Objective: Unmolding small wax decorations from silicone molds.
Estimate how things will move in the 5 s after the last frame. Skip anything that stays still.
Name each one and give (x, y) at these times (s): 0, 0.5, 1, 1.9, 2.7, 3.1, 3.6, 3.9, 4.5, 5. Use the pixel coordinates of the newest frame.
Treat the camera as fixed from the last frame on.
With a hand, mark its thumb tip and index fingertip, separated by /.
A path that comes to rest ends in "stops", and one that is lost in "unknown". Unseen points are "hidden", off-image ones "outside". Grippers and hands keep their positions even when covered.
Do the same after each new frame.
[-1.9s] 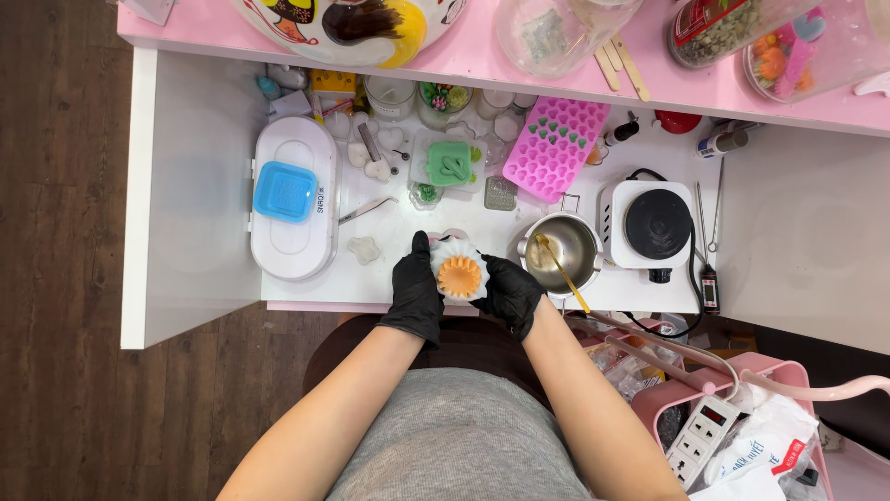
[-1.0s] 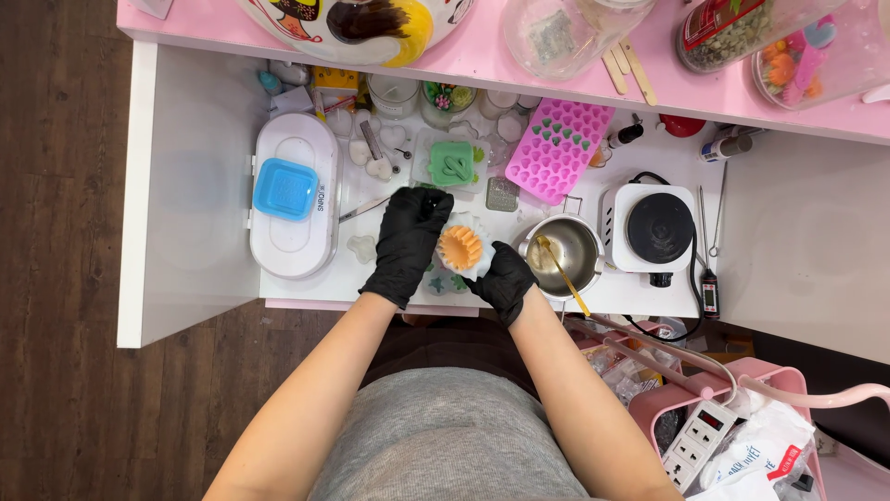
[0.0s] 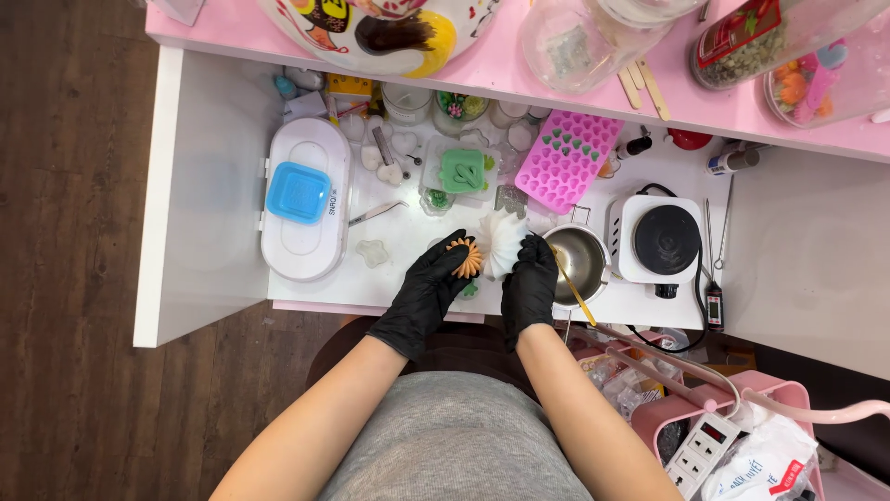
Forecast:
white ribbed silicone mold: (501, 242) (520, 251) (496, 262) (352, 256) (281, 238) stops
orange wax cactus: (464, 257) (424, 246) (414, 241) (395, 232) stops
flower-shaped multi-cavity silicone mold: (470, 285) (470, 285) (470, 285) (470, 285) (470, 285) (455, 275) (444, 291) (441, 330) (448, 374) (446, 388)
pink wax succulent: hidden (470, 251) (470, 251) (470, 251) (470, 251) (469, 251) (468, 262) (466, 284) (467, 321) (468, 354)
blue wax succulent: hidden (484, 270) hidden hidden hidden hidden (481, 280) (482, 299) (485, 339) (489, 360)
green wax succulent: hidden (472, 289) (472, 289) (472, 289) (472, 289) (472, 289) (461, 310) (462, 340) (470, 376) (469, 395)
blue wax succulent: hidden (447, 293) (447, 293) (447, 293) (447, 293) (446, 293) (430, 310) (428, 344) (436, 385) hidden
green wax succulent: hidden (438, 274) (438, 274) (438, 274) (438, 274) (434, 275) (428, 278) (420, 306) (422, 361) (422, 374)
pink wax succulent: hidden (447, 253) (447, 253) (447, 253) (447, 253) (448, 253) (442, 259) (435, 288) (433, 326) (432, 361)
left hand: (457, 253)/(463, 234) (404, 232)/(425, 220) (426, 233)/(413, 204) (355, 256)/(342, 233) (448, 267)/(434, 250) (448, 259)/(436, 255) (412, 249)/(423, 237) (436, 255)/(450, 251) (485, 312)/(453, 316) (454, 329)/(494, 313)
right hand: (522, 256)/(524, 235) (541, 265)/(544, 252) (528, 261)/(514, 251) (496, 266)/(491, 254) (483, 253)/(492, 235) (484, 250)/(488, 238) (490, 257)/(479, 252) (489, 270)/(475, 265) (488, 321)/(478, 300) (490, 333)/(475, 323)

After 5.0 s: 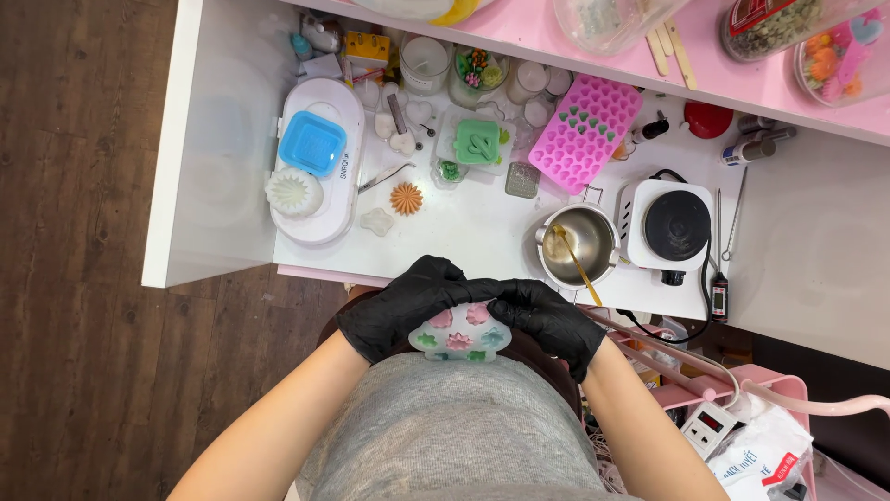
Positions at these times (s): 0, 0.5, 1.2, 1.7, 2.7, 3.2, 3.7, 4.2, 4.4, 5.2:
flower-shaped multi-cavity silicone mold: (459, 331) (459, 332) (466, 325) (464, 318) (462, 303) (464, 303) (442, 303) (412, 300) (391, 298) (437, 305)
pink wax succulent: (477, 313) (479, 319) (483, 312) (479, 294) (476, 278) (479, 280) (464, 270) (453, 228) (448, 223) (442, 210)
blue wax succulent: (492, 338) (494, 348) (494, 345) (493, 326) (491, 312) (493, 317) (474, 308) (455, 299) (439, 295) (459, 299)
green wax succulent: (476, 356) hidden hidden (482, 347) (480, 333) (480, 333) (465, 334) (442, 320) (427, 313) (463, 323)
blue wax succulent: hidden hidden hidden (445, 347) (443, 334) (445, 333) (430, 336) (413, 337) (402, 334) (460, 331)
green wax succulent: (427, 340) (426, 344) (428, 338) (429, 328) (428, 312) (431, 312) (420, 317) (399, 320) (385, 324) (434, 337)
pink wax succulent: (441, 319) (440, 323) (443, 314) (440, 300) (442, 284) (445, 284) (427, 283) (393, 286) (371, 288) (406, 316)
left hand: (459, 303)/(500, 290) (455, 312)/(499, 291) (457, 309)/(497, 293) (464, 281)/(488, 279) (460, 267)/(486, 267) (471, 261)/(472, 276) (463, 268)/(464, 285) (416, 288)/(441, 264) (404, 268)/(422, 266) (447, 280)/(453, 272)
right hand: (494, 310)/(479, 301) (499, 311)/(484, 310) (501, 307)/(487, 315) (494, 286)/(478, 290) (496, 283)/(481, 278) (503, 252)/(493, 268) (455, 286)/(456, 261) (458, 233)/(457, 217) (459, 225)/(459, 213) (468, 301)/(465, 280)

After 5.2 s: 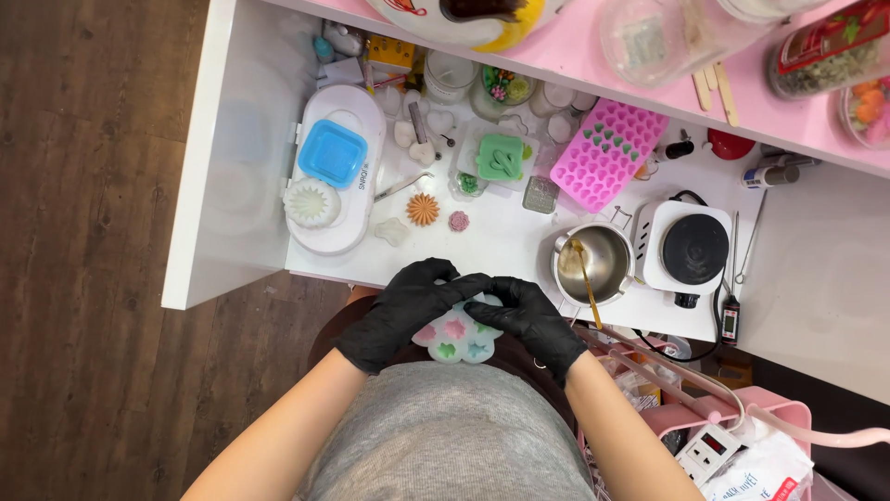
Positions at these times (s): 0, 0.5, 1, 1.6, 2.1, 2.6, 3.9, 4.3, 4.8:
flower-shaped multi-cavity silicone mold: (458, 328) (462, 341) (467, 341) (461, 334) (461, 331) (457, 317) (458, 297) stops
blue wax succulent: (468, 310) (484, 315) (488, 319) (479, 303) (478, 296) (469, 275) (466, 253) stops
green wax succulent: (480, 341) (498, 345) (503, 344) (494, 336) (493, 330) (484, 305) (485, 282) stops
blue wax succulent: (476, 351) (485, 369) (486, 369) (481, 364) (483, 361) (479, 334) (479, 300) stops
green wax succulent: (446, 351) (452, 369) (453, 369) (448, 362) (450, 361) (447, 340) (447, 305) stops
left hand: (458, 290)/(463, 281) (480, 294)/(493, 302) (482, 297)/(504, 297) (476, 283)/(500, 286) (463, 279)/(491, 276) (465, 263)/(475, 279) (463, 255)/(473, 267) (462, 263)/(473, 273) (451, 267)/(463, 275)
right hand: (478, 312)/(475, 289) (505, 335)/(497, 303) (505, 325)/(489, 302) (486, 318)/(476, 296) (487, 309)/(476, 293) (483, 286)/(473, 287) (476, 267)/(465, 275) stops

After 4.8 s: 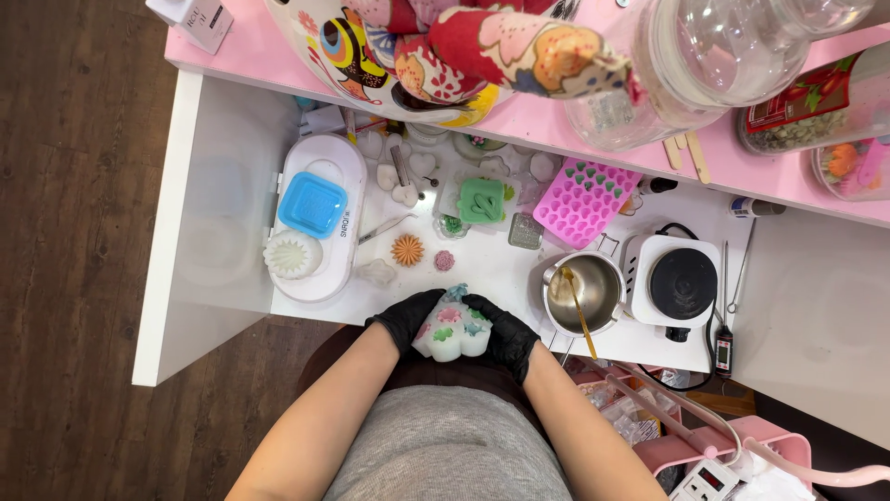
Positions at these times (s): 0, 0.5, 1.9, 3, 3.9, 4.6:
flower-shaped multi-cavity silicone mold: (451, 327) (451, 337) (447, 361) (453, 350) (451, 342) (448, 337)
green wax succulent: (476, 315) (476, 322) (455, 339) (466, 320) (463, 311) (456, 303)
blue wax succulent: (473, 330) (473, 350) (482, 361) (484, 354) (481, 342) (477, 329)
green wax succulent: (442, 334) (446, 355) (469, 384) (467, 375) (467, 361) (466, 348)
pink wax succulent: hidden (424, 341) (438, 392) (437, 375) (437, 362) (437, 354)
left hand: (442, 295)/(455, 302) (437, 296)/(448, 297) (436, 318)/(466, 312) (461, 303)/(479, 308) (460, 301)/(471, 309) (451, 291)/(459, 308)
right hand: (470, 301)/(456, 306) (470, 304)/(459, 309) (477, 336)/(468, 322) (479, 329)/(464, 319) (477, 319)/(461, 322) (474, 307)/(458, 308)

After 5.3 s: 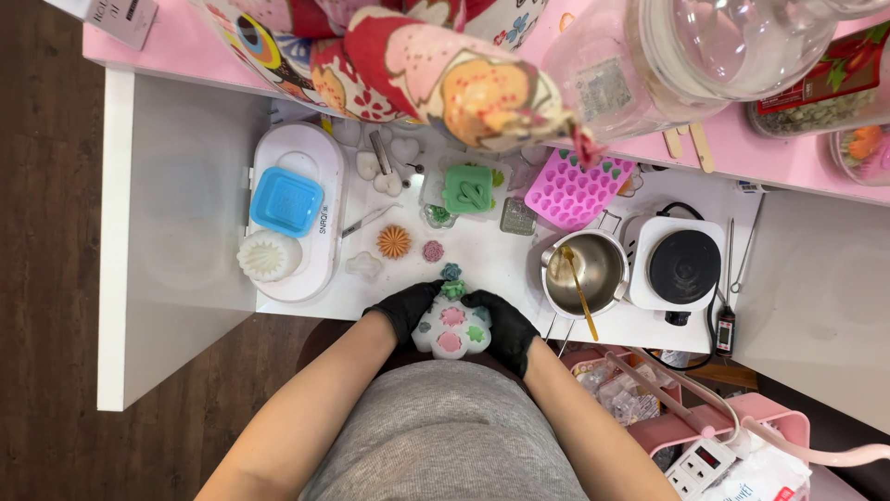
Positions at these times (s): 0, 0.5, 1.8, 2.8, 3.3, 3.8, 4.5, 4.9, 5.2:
flower-shaped multi-cavity silicone mold: (452, 326) (454, 325) (442, 356) (443, 364) (446, 356) (447, 334) (444, 306) (447, 331) (447, 350)
green wax succulent: (453, 289) (455, 285) (475, 246) stops
blue wax succulent: (481, 315) hidden (461, 343) (456, 349) (460, 328) (459, 300) (459, 223) stops
green wax succulent: (474, 334) (478, 332) (471, 371) (474, 386) (478, 367) (478, 331) (470, 295) (458, 322) (458, 344)
pink wax succulent: (449, 341) (452, 339) (461, 376) (463, 394) (467, 384) (468, 354) (470, 320) hidden hidden
left hand: (445, 279)/(457, 290) (443, 285)/(448, 297) (463, 316)/(462, 314) (460, 321)/(469, 333) (459, 306)/(472, 323) (450, 293)/(459, 302) (441, 267)/(435, 282) (437, 278)/(453, 280) (461, 318)/(464, 319)
right hand: (467, 299)/(458, 303) (467, 292)/(458, 298) (478, 336)/(475, 319) (474, 348)/(460, 326) (475, 328)/(463, 320) (475, 308)/(465, 306) (486, 288)/(463, 295) (476, 328)/(473, 293) (472, 337)/(471, 307)

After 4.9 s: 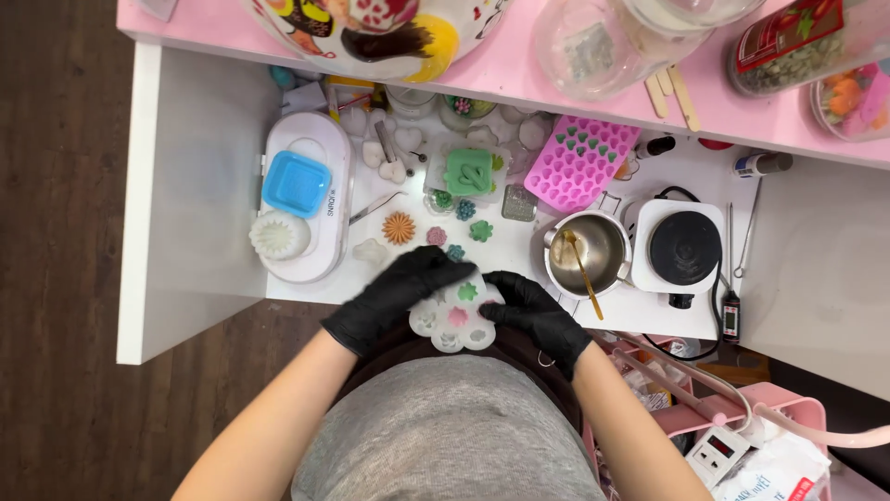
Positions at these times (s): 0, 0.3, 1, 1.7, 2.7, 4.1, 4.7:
flower-shaped multi-cavity silicone mold: (456, 313) (457, 333) (460, 336) (457, 311) stops
green wax succulent: (467, 292) (468, 313) (471, 315) (492, 248) stops
pink wax succulent: hidden hidden hidden (482, 296) (471, 296) (462, 283) (456, 281)
left hand: (446, 257)/(462, 263) (469, 295)/(473, 299) (474, 289)/(481, 305) (459, 273)/(464, 289) (475, 276)/(476, 289) (452, 273)/(459, 289) (450, 272)/(452, 291)
right hand: (484, 311)/(481, 280) (481, 321)/(479, 295) (487, 321)/(473, 303) (472, 279)/(462, 286) (487, 315)/(485, 297) (475, 289)/(464, 289) (474, 280)/(463, 291)

